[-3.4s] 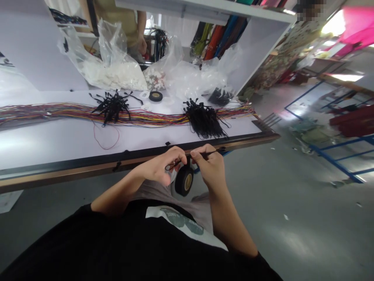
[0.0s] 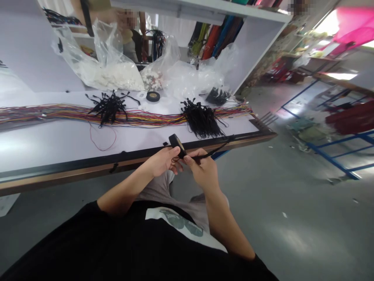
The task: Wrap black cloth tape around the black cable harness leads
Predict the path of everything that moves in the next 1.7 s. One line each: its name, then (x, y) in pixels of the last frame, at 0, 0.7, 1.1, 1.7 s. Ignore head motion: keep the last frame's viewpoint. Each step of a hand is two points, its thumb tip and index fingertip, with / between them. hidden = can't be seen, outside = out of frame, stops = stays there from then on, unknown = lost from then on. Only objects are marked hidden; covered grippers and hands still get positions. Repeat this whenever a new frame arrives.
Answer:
black cloth tape roll: (177, 145) (181, 158) (185, 148) (187, 160)
black cable harness lead: (206, 155) (206, 155) (205, 155) (185, 138)
left hand: (181, 147)/(183, 156) (186, 161)/(183, 158) (183, 155)/(184, 158) (181, 155)/(176, 157)

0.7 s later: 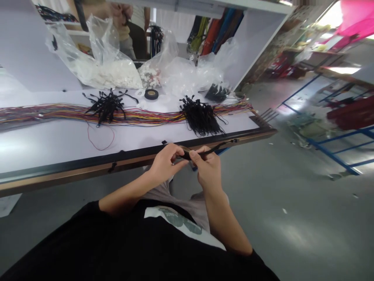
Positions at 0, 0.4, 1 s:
black cloth tape roll: (180, 156) (184, 146) (186, 158)
black cable harness lead: (205, 153) (204, 153) (183, 136)
left hand: (184, 159)/(181, 156) (181, 153)/(182, 157) (180, 153)/(175, 155)

